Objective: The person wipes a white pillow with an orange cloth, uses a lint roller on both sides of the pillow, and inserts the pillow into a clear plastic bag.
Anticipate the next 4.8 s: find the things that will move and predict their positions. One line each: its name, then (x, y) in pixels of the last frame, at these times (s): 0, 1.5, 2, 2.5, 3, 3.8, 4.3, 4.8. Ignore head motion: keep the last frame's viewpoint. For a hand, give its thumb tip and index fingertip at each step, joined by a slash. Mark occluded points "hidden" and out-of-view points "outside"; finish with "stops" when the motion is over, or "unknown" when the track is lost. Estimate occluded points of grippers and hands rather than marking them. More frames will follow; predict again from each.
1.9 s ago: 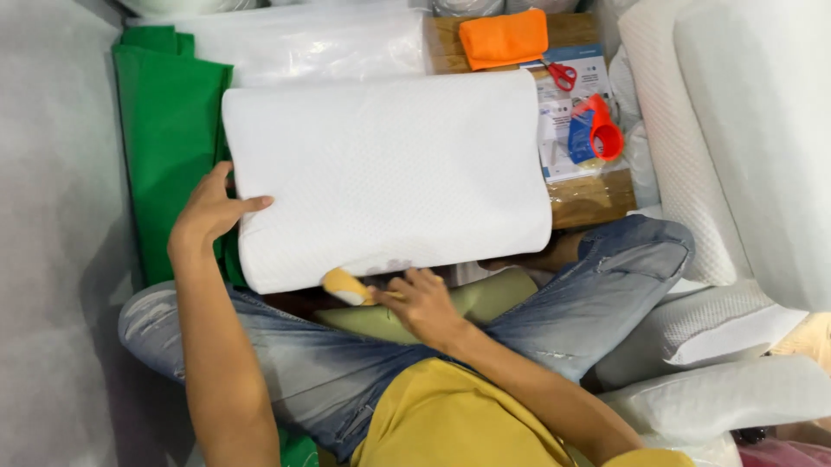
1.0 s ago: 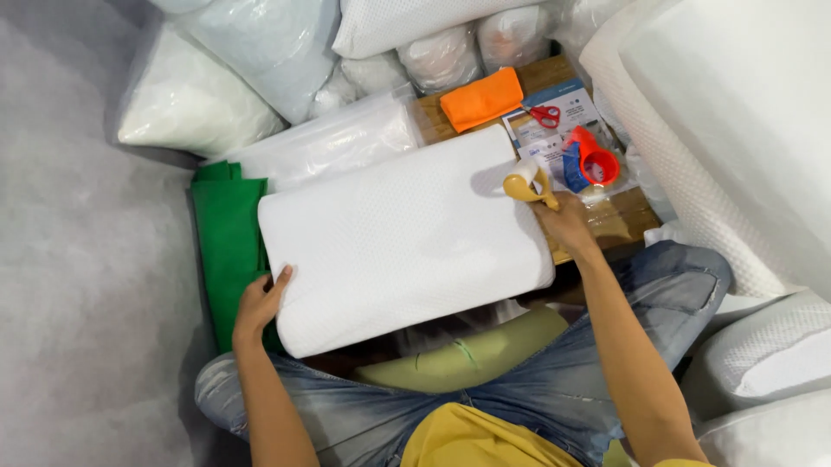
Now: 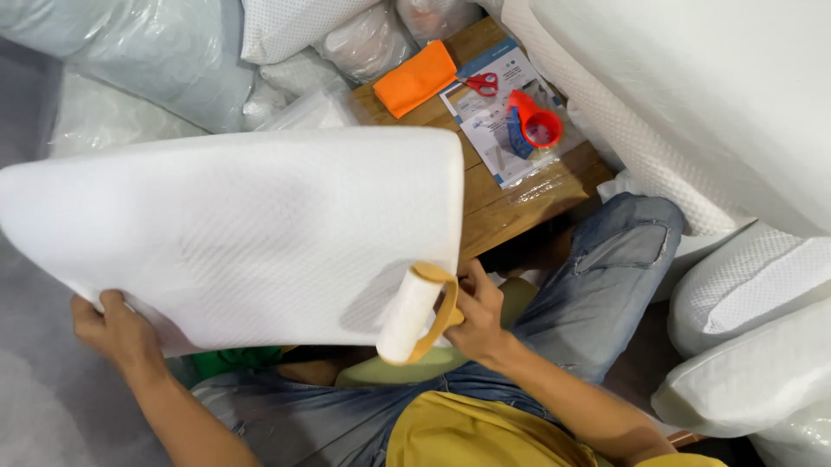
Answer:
white contour pillow: (253, 236) (326, 254) (324, 235) (334, 237) (347, 232) (338, 237) (340, 232) (327, 236)
lint roller with yellow handle: (423, 314) (513, 215) (465, 228) (438, 242) (240, 337) (493, 173) (269, 248) (297, 226)
left hand: (113, 297)/(116, 293) (190, 307)/(191, 305) (205, 288)/(196, 295) (200, 285)/(223, 285) (192, 288)/(225, 283) (207, 287)/(222, 289) (195, 282)/(225, 284) (208, 276)/(219, 287)
right hand: (439, 289)/(445, 291) (519, 172)/(504, 175) (495, 235)/(486, 209) (465, 250)/(458, 229) (266, 331)/(257, 315) (514, 184)/(520, 161) (292, 249)/(281, 233) (318, 221)/(307, 207)

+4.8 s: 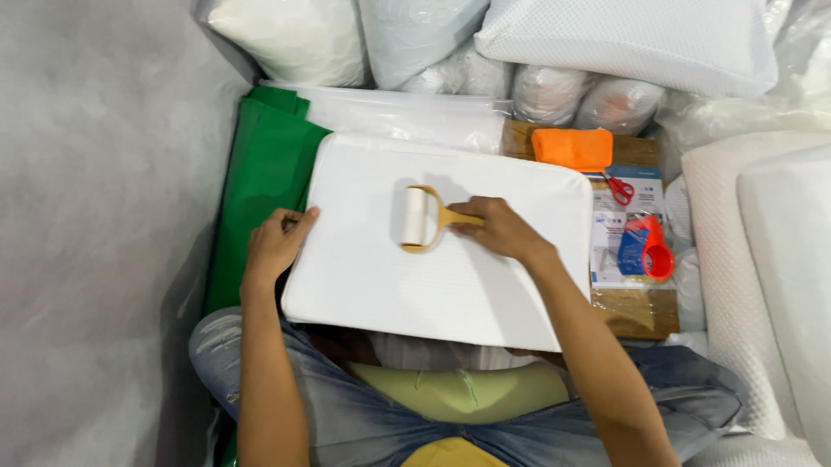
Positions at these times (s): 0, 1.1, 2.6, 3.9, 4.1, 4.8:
white contour pillow: (441, 241) (436, 237) (456, 245) (575, 296) (595, 415) outside
lint roller with yellow handle: (427, 218) (369, 158) (636, 154) (646, 168) stops
left hand: (313, 210)/(300, 221) (327, 225)/(308, 220) (325, 221)/(302, 216) (348, 236)/(350, 217) (397, 265)/(402, 277) (501, 333)/(514, 296)
right hand: (455, 228)/(446, 207) (394, 174)/(392, 153) (631, 167)/(648, 161) (667, 368)/(720, 321) outside/(779, 450) (647, 346)/(652, 306)

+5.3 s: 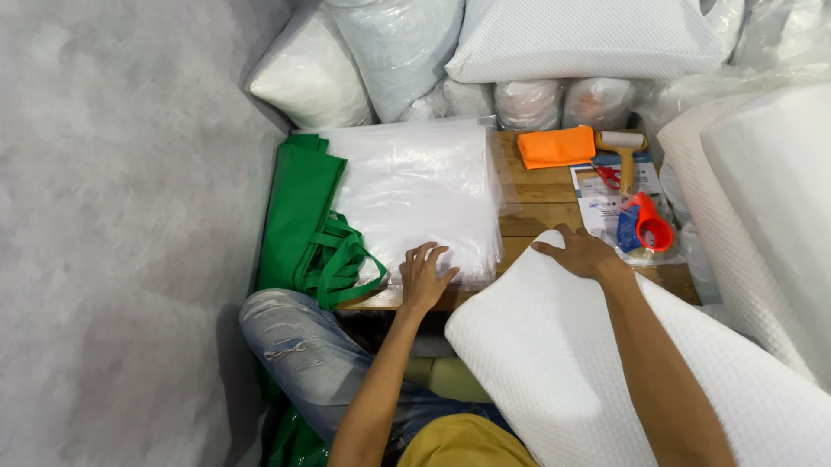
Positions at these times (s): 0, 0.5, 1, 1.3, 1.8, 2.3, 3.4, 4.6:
clear plastic bag: (415, 205) (421, 201) (430, 198) (431, 205) (446, 226) (477, 216) (517, 215) (460, 253)
left hand: (457, 270)/(449, 253) (442, 251)/(441, 249) (454, 232)/(453, 228) (473, 237)/(475, 232) (491, 281)/(485, 264) (421, 287)/(396, 284) (240, 190)/(284, 133) (328, 222)/(335, 203)
right hand: (533, 244)/(556, 232) (538, 241)/(559, 230) (531, 245)/(535, 219) (519, 209)/(527, 217) (549, 202)/(554, 191) (644, 174)/(641, 155) (826, 94)/outside (596, 218)/(619, 190)

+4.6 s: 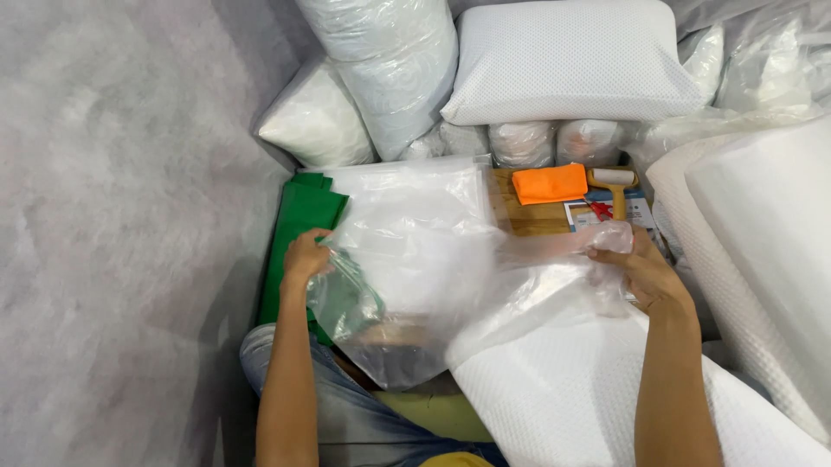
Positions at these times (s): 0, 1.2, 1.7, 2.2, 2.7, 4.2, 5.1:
white contour pillow: (623, 396) (623, 396) (623, 396) (623, 396) (623, 396) (665, 449) (667, 456)
clear plastic bag: (454, 285) (424, 239) (414, 245) (424, 268) (430, 253) (434, 241) (428, 236)
left hand: (328, 253)/(336, 235) (316, 168)/(294, 133) (484, 309)/(476, 295) (474, 331)/(483, 324) (506, 340)/(500, 328) (477, 245)/(468, 248) (478, 284)/(511, 242)
right hand: (585, 252)/(608, 224) (545, 266)/(541, 246) (552, 254)/(545, 226) (567, 255)/(581, 233) (578, 243)/(592, 226) (582, 317)/(596, 280) (582, 331)/(572, 270)

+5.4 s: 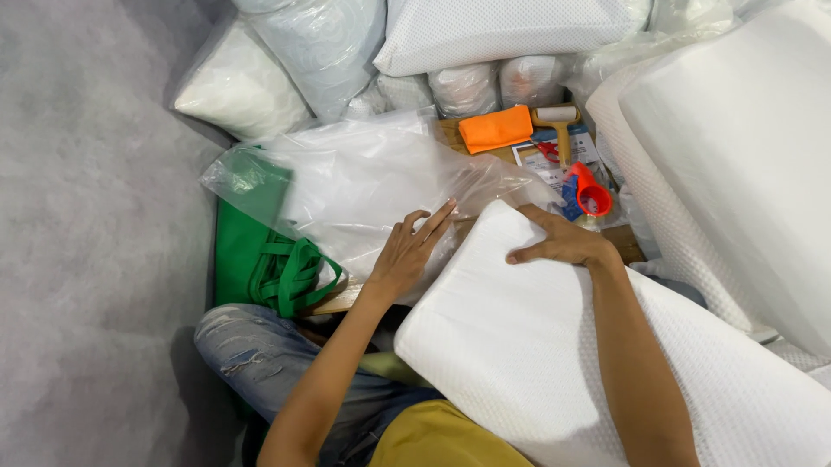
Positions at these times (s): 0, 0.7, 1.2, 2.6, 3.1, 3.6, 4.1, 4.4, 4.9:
white contour pillow: (597, 370) (595, 356) (595, 352) (593, 344) (588, 341) (590, 337) (589, 326) (550, 285) (445, 262)
clear plastic bag: (364, 201) (361, 212) (365, 217) (431, 248) (444, 251) (459, 262) (515, 279) (489, 213) (433, 205)
left hand: (416, 251)/(451, 220) (387, 288)/(389, 272) (399, 335)/(389, 297) (378, 341)/(386, 352) (463, 366)/(437, 334) (475, 395)/(452, 345) (471, 366)/(457, 338) (420, 265)/(404, 236) (354, 248)/(327, 225)
right hand: (513, 263)/(510, 214) (510, 259)/(557, 168) (523, 258)/(530, 204) (608, 238)/(586, 227) (643, 210)/(633, 191) (590, 244)/(594, 209) (624, 269)/(619, 236) (582, 200)/(584, 184) (530, 241)/(544, 219)

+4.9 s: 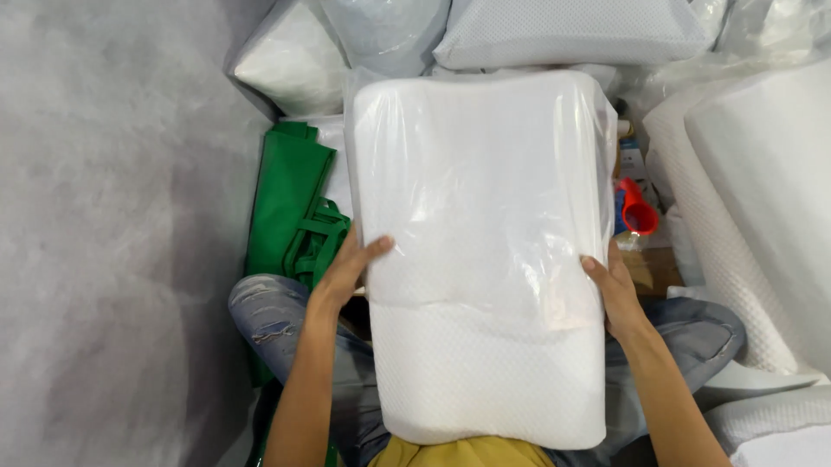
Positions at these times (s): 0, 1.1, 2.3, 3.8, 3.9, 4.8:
white contour pillow: (483, 259) (480, 269) (484, 277) (488, 263) (488, 264) (479, 266)
clear plastic bag: (480, 201) (482, 284) (486, 284) (490, 297) (490, 300) (479, 304)
left hand: (404, 232)/(373, 206) (354, 306)/(346, 299) (402, 309)/(372, 279) (369, 381)/(350, 318) (361, 389)/(351, 326) (363, 295)/(356, 284)
right hand: (578, 250)/(592, 230) (629, 436)/(610, 371) (562, 368)/(590, 300) (610, 390)/(630, 320) (607, 393)/(623, 327) (580, 310)/(593, 305)

